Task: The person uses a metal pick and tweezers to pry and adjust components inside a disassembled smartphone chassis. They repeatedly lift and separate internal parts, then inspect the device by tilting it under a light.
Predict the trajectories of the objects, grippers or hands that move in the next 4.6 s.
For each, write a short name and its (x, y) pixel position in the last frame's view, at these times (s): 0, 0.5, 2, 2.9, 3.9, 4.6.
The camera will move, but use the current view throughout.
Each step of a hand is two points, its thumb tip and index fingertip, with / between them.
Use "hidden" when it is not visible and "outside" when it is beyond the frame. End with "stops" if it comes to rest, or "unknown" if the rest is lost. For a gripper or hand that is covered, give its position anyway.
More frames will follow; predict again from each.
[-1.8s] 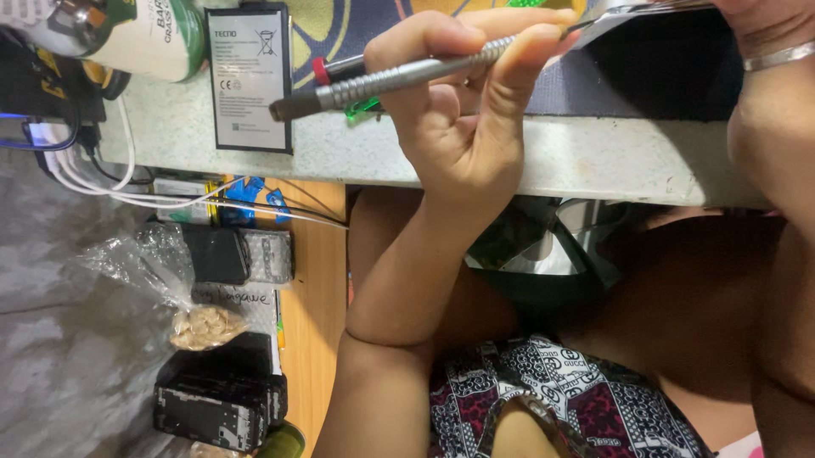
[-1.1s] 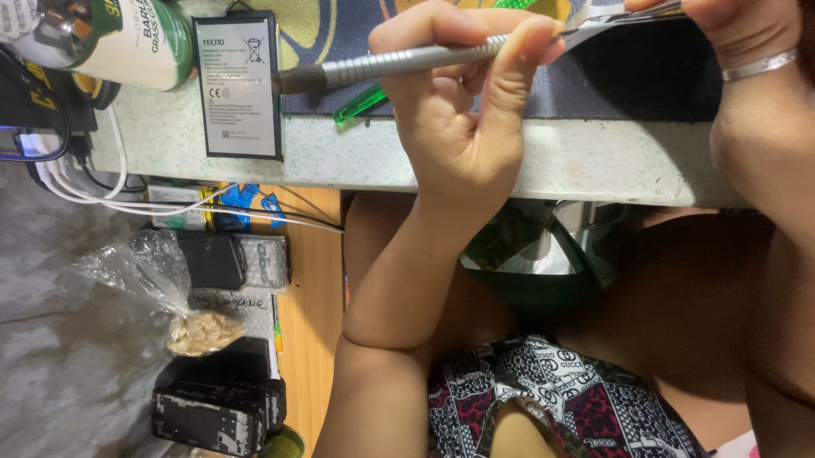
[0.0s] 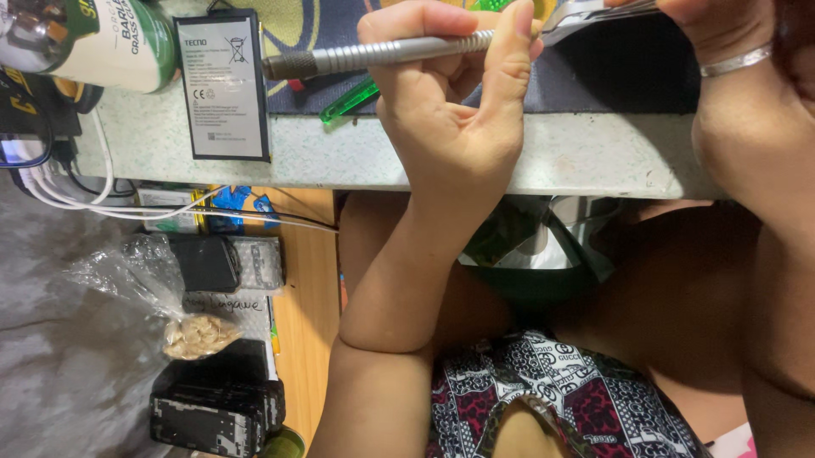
silver ribbed-handle metal pick: (402, 50) (403, 43) (424, 53) (437, 143) (441, 156) (462, 159)
flat metal pry spudger: (630, 9) hidden hidden (791, 98) (768, 146) (766, 147)
disassembled smartphone chassis: (599, 13) (597, 12) (629, 32) (714, 1) (714, 7) (709, 10)
left hand: (524, 28)/(462, 34) (530, 23)/(466, 30) (532, 42)/(489, 33) (546, 99)/(497, 86) (567, 113)/(512, 100) (572, 92)/(508, 66)
right hand: (653, 89)/(680, 86) (657, 95)/(683, 92) (661, 94)/(688, 91) (678, 92)/(708, 59) (666, 125)/(690, 102) (669, 125)/(695, 101)

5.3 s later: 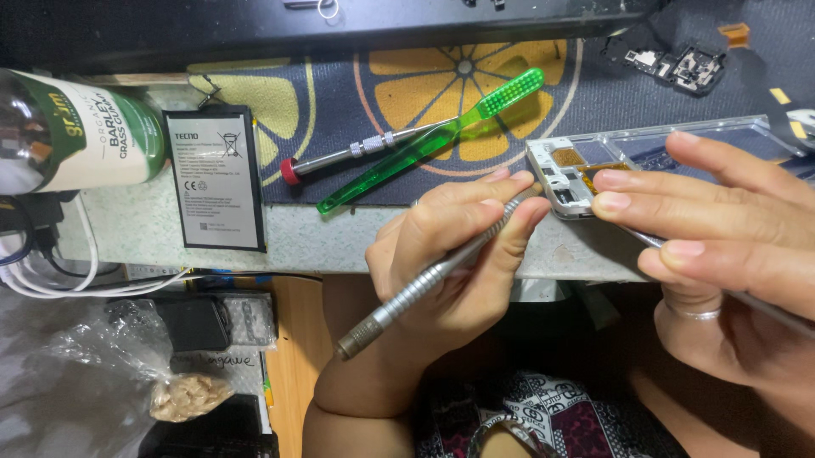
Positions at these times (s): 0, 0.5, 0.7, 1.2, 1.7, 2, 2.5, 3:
silver ribbed-handle metal pick: (439, 271) (442, 262) (443, 255) (442, 232) (398, 171) (394, 166) (350, 178) (375, 139)
flat metal pry spudger: (739, 295) (737, 292) (737, 291) (730, 291) (728, 207) hidden hidden hidden
disassembled smartphone chassis: (681, 158) (673, 160) (674, 159) (672, 161) (634, 169) hidden hidden hidden
left hand: (543, 209)/(491, 203) (541, 200)/(492, 196) (537, 200)/(492, 194) (533, 184)/(492, 191) (487, 161)/(453, 163) (480, 151)/(430, 153) (429, 153)/(376, 159) (444, 159)/(453, 140)
right hand: (643, 257)/(679, 240) (642, 251)/(670, 240) (639, 250)/(668, 237) (648, 242)/(668, 236) (640, 182)/(675, 176) unknown

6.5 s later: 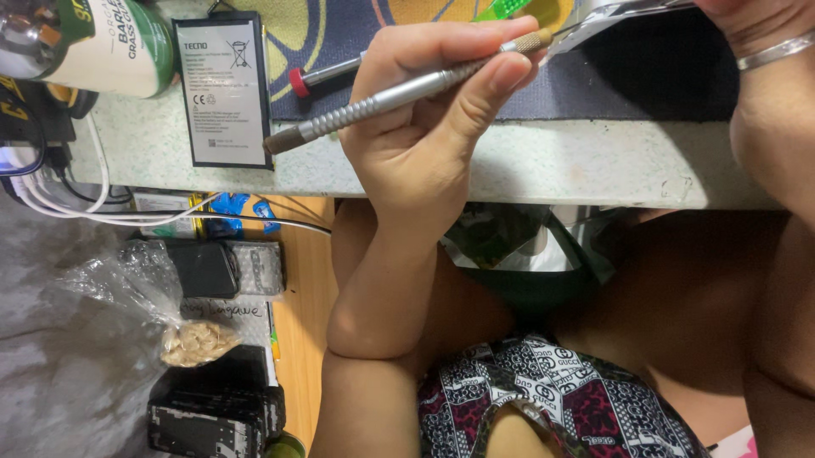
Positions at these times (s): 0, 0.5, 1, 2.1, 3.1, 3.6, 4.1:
silver ribbed-handle metal pick: (414, 90) (412, 75) (420, 75) (404, 81) (416, 82) (439, 52) (428, 50)
left hand: (504, 75)/(485, 67) (515, 56)/(499, 57) (524, 52)/(503, 57) (510, 51)/(486, 58) (528, 54)/(503, 62) (558, 34)/(527, 45) (551, 33)/(522, 43)

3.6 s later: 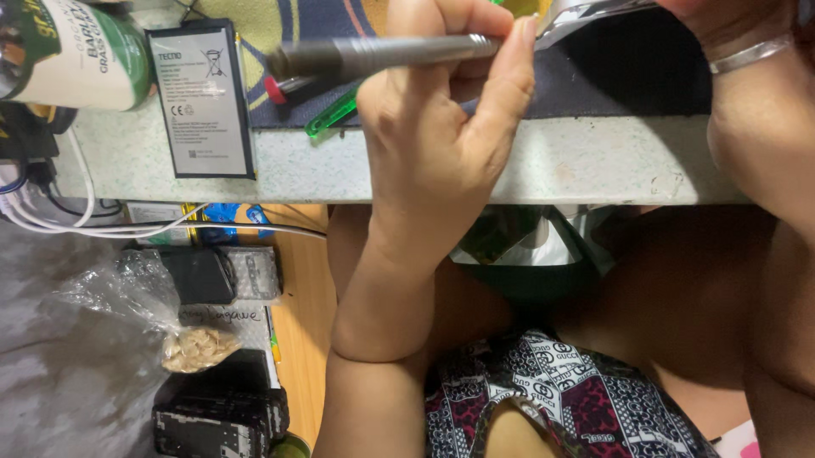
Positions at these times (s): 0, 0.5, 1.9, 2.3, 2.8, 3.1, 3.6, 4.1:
silver ribbed-handle metal pick: (407, 51) (396, 50) (410, 135) (419, 163) (419, 141) (428, 105) (417, 109) (403, 83)
left hand: (529, 27)/(498, 40) (522, 26)/(494, 38) (516, 99)/(492, 87) (532, 111)/(499, 94) (535, 103)/(508, 89) (540, 87)/(521, 77) (528, 78)/(507, 73) (506, 72)/(486, 68)

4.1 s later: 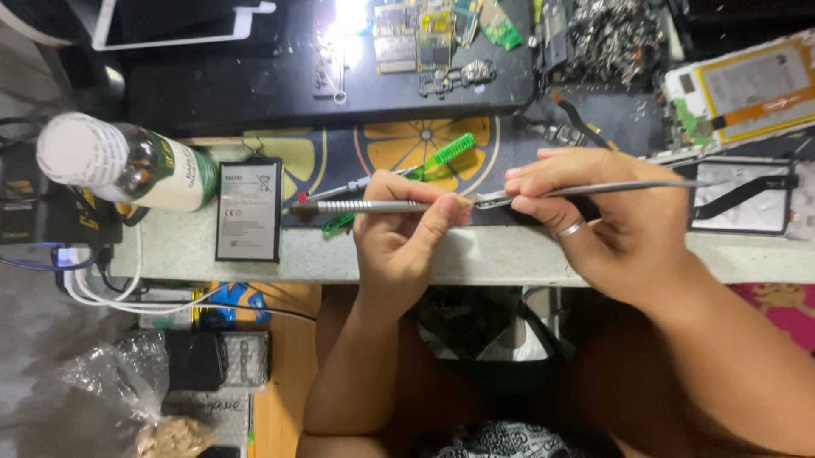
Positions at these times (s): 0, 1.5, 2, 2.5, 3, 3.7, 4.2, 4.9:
silver ribbed-handle metal pick: (382, 206) (409, 261) (403, 268) (399, 266) (399, 269) (388, 247) (387, 262) (391, 267)
flat metal pry spudger: (599, 188) (585, 228) (577, 206) (582, 203) (582, 197) (590, 210) (584, 228) (609, 273)
disassembled smartphone chassis: (586, 181) (608, 194) (591, 194) (590, 188) (594, 191) (598, 196) stops
left hand: (447, 202)/(435, 199) (470, 221)/(457, 220) (460, 234)/(445, 227) (460, 233)/(446, 229) (460, 235)/(446, 234) (455, 232)/(439, 224) (454, 245)/(437, 232) (462, 255)/(448, 244)
right hand: (525, 194)/(531, 184) (529, 221)/(544, 216) (513, 213)/(523, 199) (509, 208)/(528, 193) (511, 208)/(529, 198) (516, 215)/(529, 207) (516, 231)/(529, 213) (524, 254)/(534, 236)

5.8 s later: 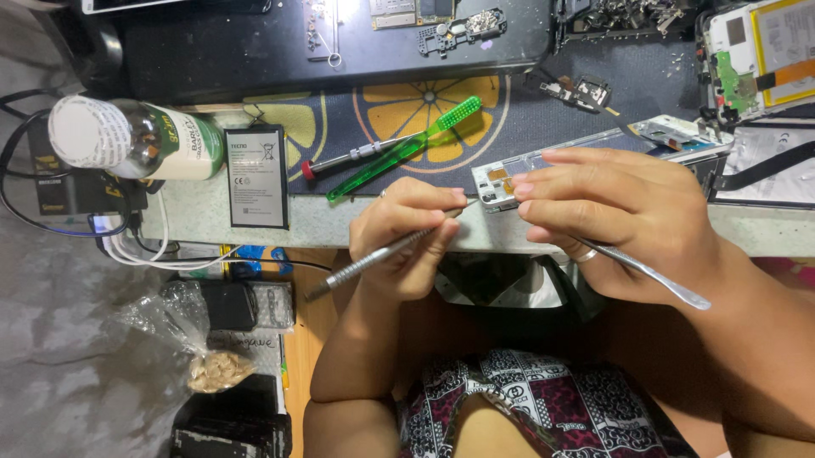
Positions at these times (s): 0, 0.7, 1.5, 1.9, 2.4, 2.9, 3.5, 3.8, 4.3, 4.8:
silver ribbed-handle metal pick: (388, 251) (405, 261) (413, 260) (410, 253) (413, 248) (412, 238) (411, 230) (412, 227) (414, 237) (424, 249)
left hand: (457, 218)/(438, 215) (470, 205)/(450, 208) (474, 197)/(455, 205) (472, 196)/(452, 203) (471, 193)/(453, 198) (469, 190)/(448, 194) (467, 187)/(450, 189) (468, 187)/(450, 189) (468, 191)/(452, 193) (468, 194)/(455, 197)

